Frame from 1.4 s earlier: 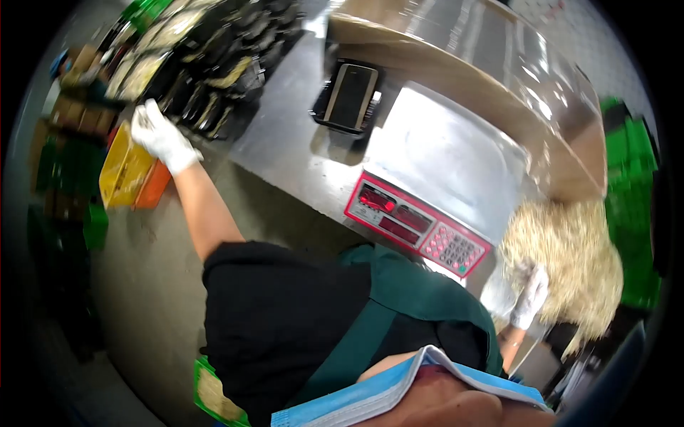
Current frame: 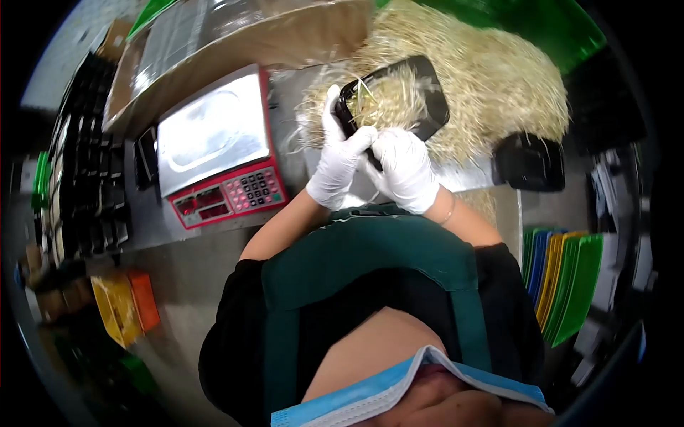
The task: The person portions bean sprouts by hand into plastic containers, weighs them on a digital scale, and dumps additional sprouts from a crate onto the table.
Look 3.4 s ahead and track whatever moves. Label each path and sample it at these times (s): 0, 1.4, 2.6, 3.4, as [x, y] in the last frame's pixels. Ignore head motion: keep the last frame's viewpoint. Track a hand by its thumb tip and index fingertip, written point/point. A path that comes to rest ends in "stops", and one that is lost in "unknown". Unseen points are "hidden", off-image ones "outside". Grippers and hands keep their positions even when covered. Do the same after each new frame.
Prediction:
black plastic tray: [392, 109] [279, 135] [245, 125] [245, 125]
portion of bean sprouts: [389, 105] [283, 134] [247, 126] [247, 126]
handful of bean sprouts: hidden hidden [360, 109] [348, 124]
left hand: [372, 134]/[341, 90] [230, 145]/[236, 127] [335, 120]/[338, 103] [345, 163]/[317, 122]
right hand: [364, 161]/[370, 142] [345, 126]/[347, 79] [381, 110]/[374, 85] [358, 139]/[366, 97]

